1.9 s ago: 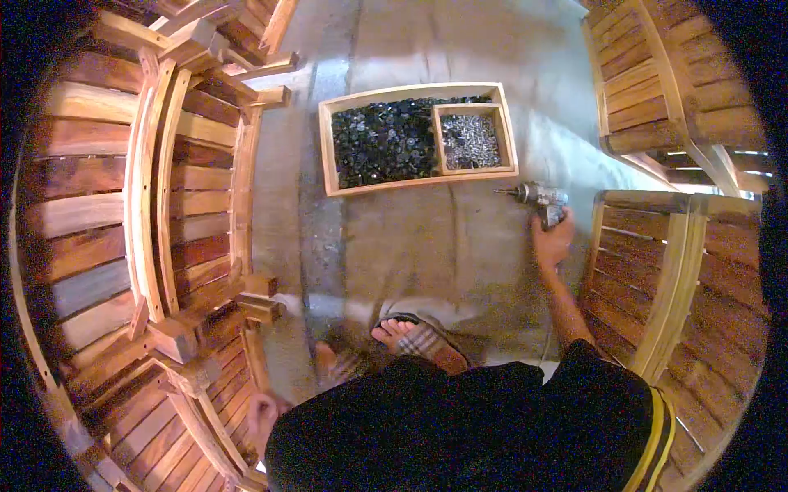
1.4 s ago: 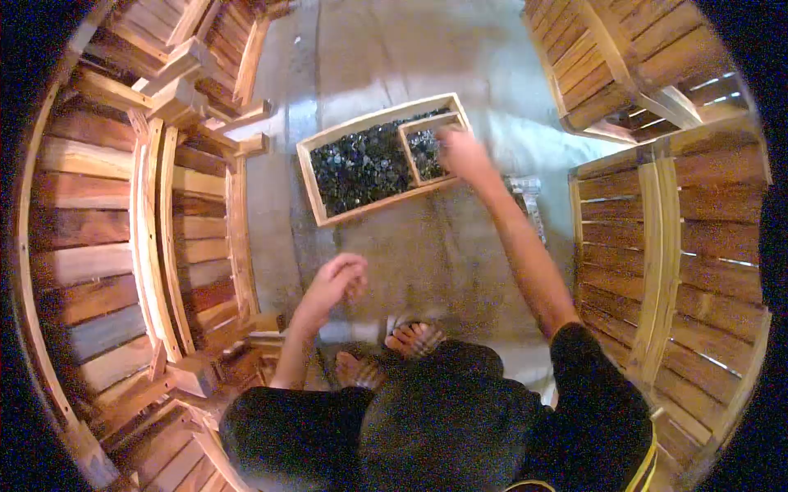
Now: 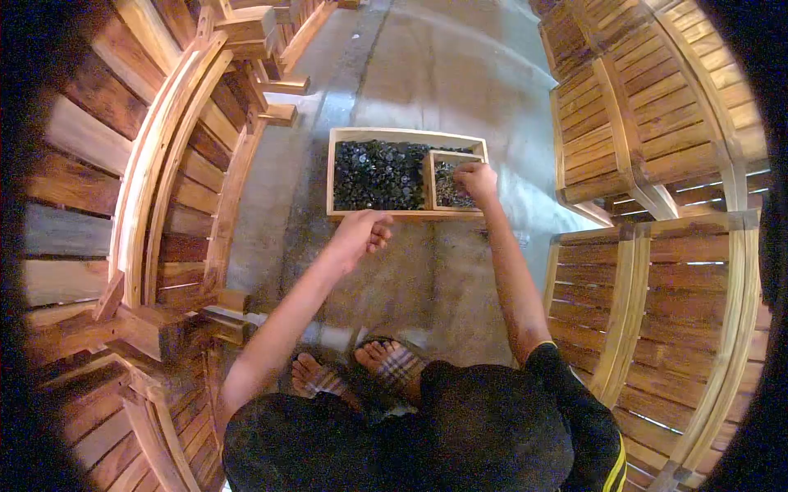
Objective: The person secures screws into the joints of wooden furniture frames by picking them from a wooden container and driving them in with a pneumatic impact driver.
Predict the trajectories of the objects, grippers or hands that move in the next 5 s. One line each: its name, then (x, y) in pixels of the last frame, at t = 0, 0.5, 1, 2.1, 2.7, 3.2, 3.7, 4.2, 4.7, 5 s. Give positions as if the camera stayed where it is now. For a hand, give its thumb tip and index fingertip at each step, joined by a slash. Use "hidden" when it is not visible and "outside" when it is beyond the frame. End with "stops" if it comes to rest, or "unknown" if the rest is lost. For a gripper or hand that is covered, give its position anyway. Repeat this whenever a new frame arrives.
handful of silver screws: hidden hidden (378, 214) hidden hidden hidden (367, 252) (346, 273) (349, 240) (351, 220)
left hand: (383, 213)/(388, 223) (377, 220)/(386, 228) (378, 190)/(391, 194) (393, 202)/(402, 218) (419, 221)/(402, 225) (412, 220)/(414, 221) (370, 228)/(382, 241) (353, 242)/(367, 254) (346, 217)/(365, 222) (349, 198)/(367, 206)
right hand: (457, 175)/(458, 172) (459, 179)/(462, 170) (377, 219)/(367, 204) (456, 181)/(459, 172) (403, 222)/(390, 223) (409, 218)/(399, 223) (437, 169)/(447, 155) (357, 201)/(372, 183) (358, 186)/(370, 192) (397, 150)/(390, 162)

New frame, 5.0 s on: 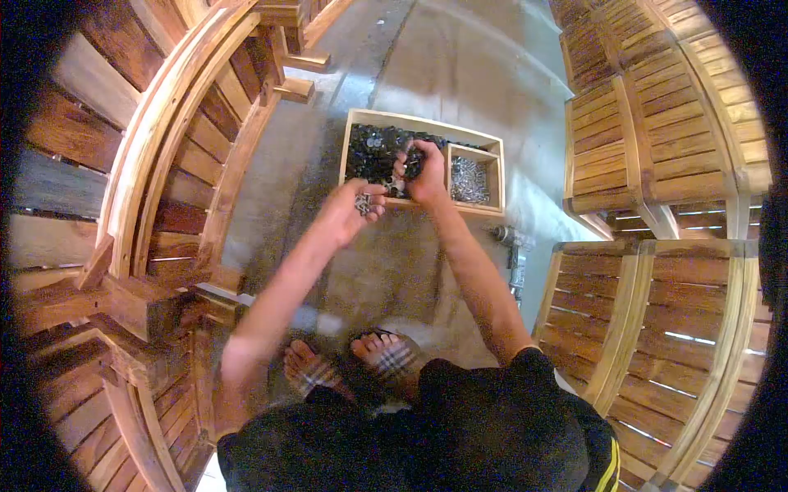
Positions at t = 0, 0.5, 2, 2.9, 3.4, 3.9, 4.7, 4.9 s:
handful of silver screws: (363, 204) (370, 196) (379, 202) (373, 211) (373, 213) (371, 216) (354, 226) (351, 229)
handful of black plastic caps: (414, 162) (414, 166) (408, 167) (412, 171) (415, 180) (396, 174) (367, 164) (356, 171)
left hand: (364, 181)/(382, 192) (373, 175)/(388, 184) (380, 184)/(392, 188) (377, 191)/(389, 196) (378, 195)/(388, 198) (376, 198)/(387, 202) (359, 208)/(369, 211) (355, 209)/(368, 210)
right hand: (418, 139)/(409, 149) (422, 138)/(411, 150) (409, 140)/(401, 145) (412, 147)/(402, 151) (411, 149)/(402, 153) (405, 158)/(398, 158) (364, 174)/(359, 159) (350, 178)/(348, 164)

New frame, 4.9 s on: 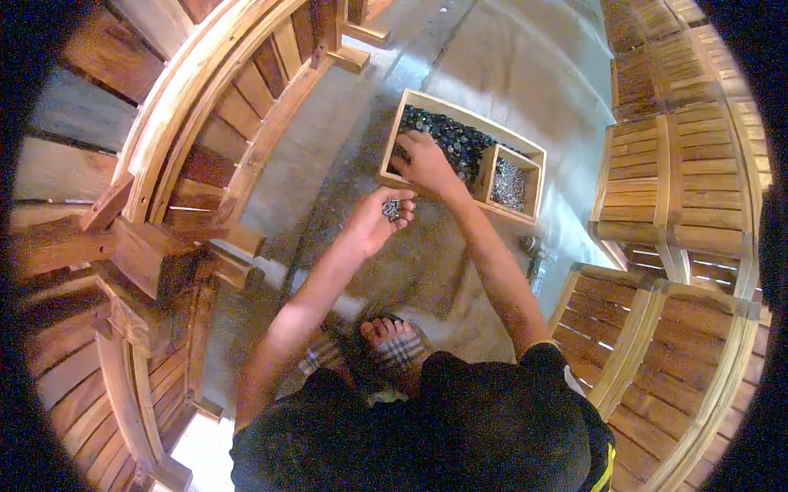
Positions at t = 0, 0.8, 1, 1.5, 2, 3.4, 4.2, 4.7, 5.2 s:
pneumatic impact driver: (536, 253) (536, 253) (536, 253) (536, 253) (536, 253) (536, 253) (498, 272) (491, 251) (327, 249)
handful of silver screws: (390, 210) (410, 185) (430, 170) hidden hidden hidden hidden hidden hidden
handful of black plastic caps: (403, 153) (457, 150) (457, 149) (442, 156) (429, 164) (411, 174) (342, 294) (304, 348) (284, 471)
left hand: (399, 190)/(411, 194) (415, 163)/(424, 170) (428, 144)/(435, 144) (432, 144)/(440, 141) (431, 142)/(441, 144) (414, 157)/(427, 160) (356, 265)/(376, 270) (308, 319)/(329, 325) (268, 458)/(286, 447)
right hand: (396, 158)/(396, 144) (472, 120)/(464, 133) (477, 118)/(468, 130) (470, 118)/(457, 132) (439, 124)/(436, 142) (534, 287)/(542, 285) (500, 309)/(510, 282) (485, 283)/(491, 285) (369, 273)/(364, 263)

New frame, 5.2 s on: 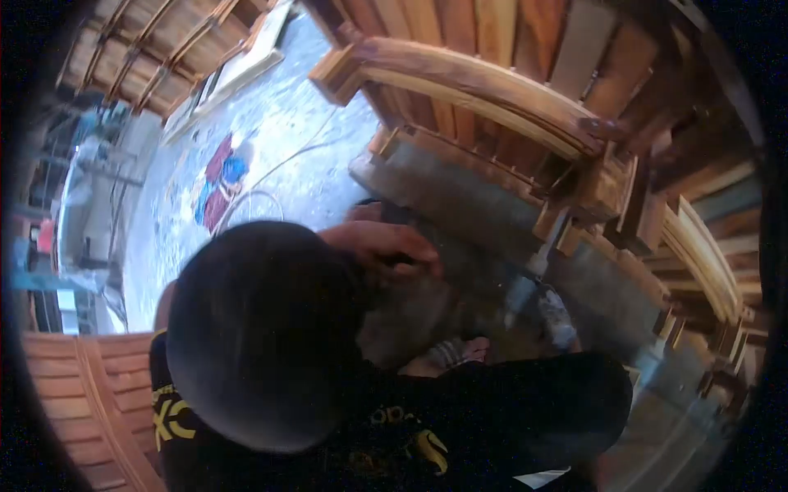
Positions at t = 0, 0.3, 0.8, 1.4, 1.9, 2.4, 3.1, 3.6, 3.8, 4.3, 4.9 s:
pneumatic impact driver: (553, 315) (517, 315) (455, 305) (356, 261) (325, 212) (328, 214) (310, 201) (314, 207) (316, 209) (322, 199) (326, 198)
handful of black plastic caps: (396, 261) (352, 250) (303, 238) (322, 210) (325, 185) (327, 178) (331, 173) (327, 178) (331, 178) (341, 177) (338, 176)
left hand: (430, 255)/(429, 273) (371, 243)/(374, 269) (318, 216)/(321, 241) (333, 195)/(331, 208) (334, 169)/(338, 180) (333, 164)/(341, 171) (339, 157)/(348, 164) (345, 164)/(344, 178) (353, 172)/(348, 185) (356, 164)/(360, 176) (346, 164)/(356, 171)
right hand: (541, 354)/(544, 348) (520, 334)/(523, 319) (451, 342)/(465, 314) (362, 277)/(363, 248) (360, 240)/(357, 217) (358, 247)/(360, 227) (344, 235)/(348, 211) (346, 240)/(348, 216) (348, 241)/(350, 219) (353, 233)/(356, 212) (357, 234)/(361, 214)

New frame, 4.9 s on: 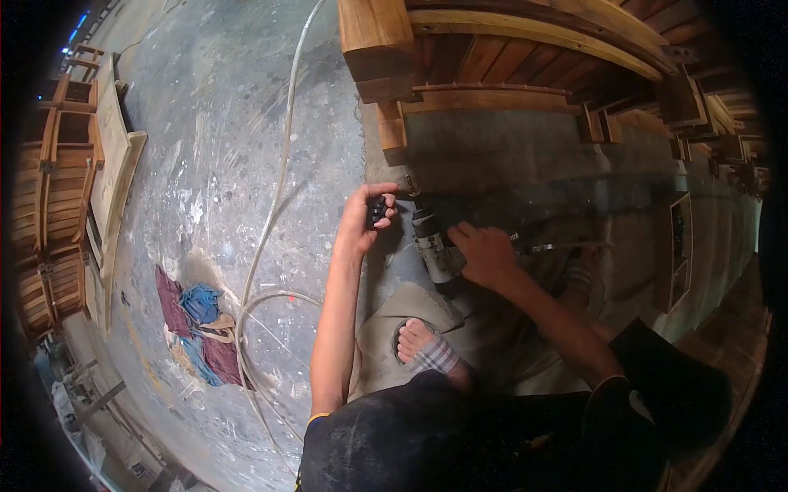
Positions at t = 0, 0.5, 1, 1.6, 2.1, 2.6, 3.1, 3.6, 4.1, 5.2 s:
pneumatic impact driver: (435, 252) (435, 257) (440, 256) (438, 253) (440, 254) (438, 257) (436, 263) (434, 260) (423, 239) (416, 232)
black cap with screw: (411, 183) (410, 194) (412, 189) (412, 190) (414, 188) (409, 193) (404, 192) (408, 188) (403, 174) (396, 158)
left hand: (377, 187)/(393, 187) (390, 182)/(400, 188) (393, 183)/(405, 191) (380, 193)/(399, 188) (383, 184)/(398, 188) (390, 175)/(401, 186) (400, 174)/(405, 184) (409, 174)/(407, 184) (406, 159)/(406, 172) (393, 161)/(396, 168)
right hand: (468, 259)/(454, 234) (469, 267)/(454, 239) (471, 266)/(455, 237) (472, 262)/(457, 233) (472, 262)/(456, 232) (473, 264)/(456, 237) (470, 271)/(454, 245) (464, 267)/(449, 238) (448, 252)/(438, 220) (442, 244)/(432, 217)

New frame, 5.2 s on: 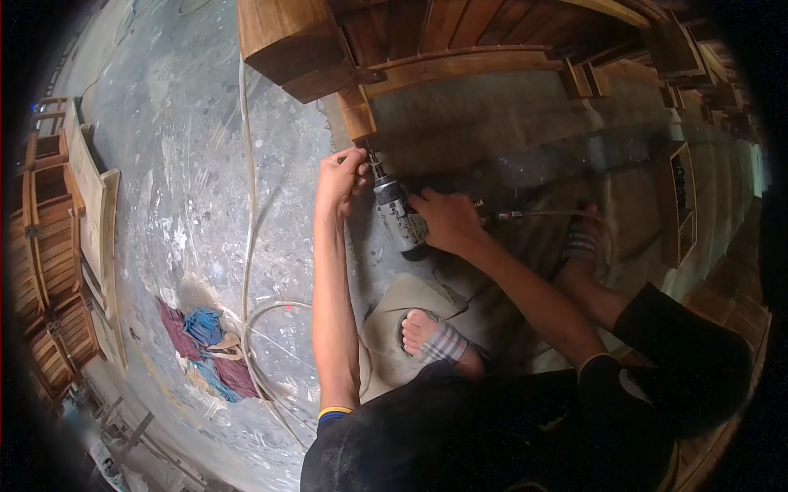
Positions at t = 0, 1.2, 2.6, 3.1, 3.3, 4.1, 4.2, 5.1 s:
pneumatic impact driver: (401, 221) (396, 222) (394, 217) (393, 217) (393, 216) (406, 232) (408, 235) (377, 284)
handful of black plastic caps: hidden hidden hidden hidden hidden (350, 249) (356, 247) (274, 233)
left hand: (363, 151)/(368, 158) (408, 250)/(414, 265) (406, 246)/(412, 260) (406, 247)/(412, 262) (405, 256)/(413, 263) (337, 222)/(354, 213) (345, 225)/(363, 219) (261, 190)/(287, 182)
right hand: (431, 230)/(416, 203) (421, 229)/(409, 199) (420, 226)/(407, 198) (421, 228)/(408, 198) (421, 226)/(408, 197) (437, 244)/(420, 214) (436, 245)/(422, 218) (421, 298)/(391, 257)

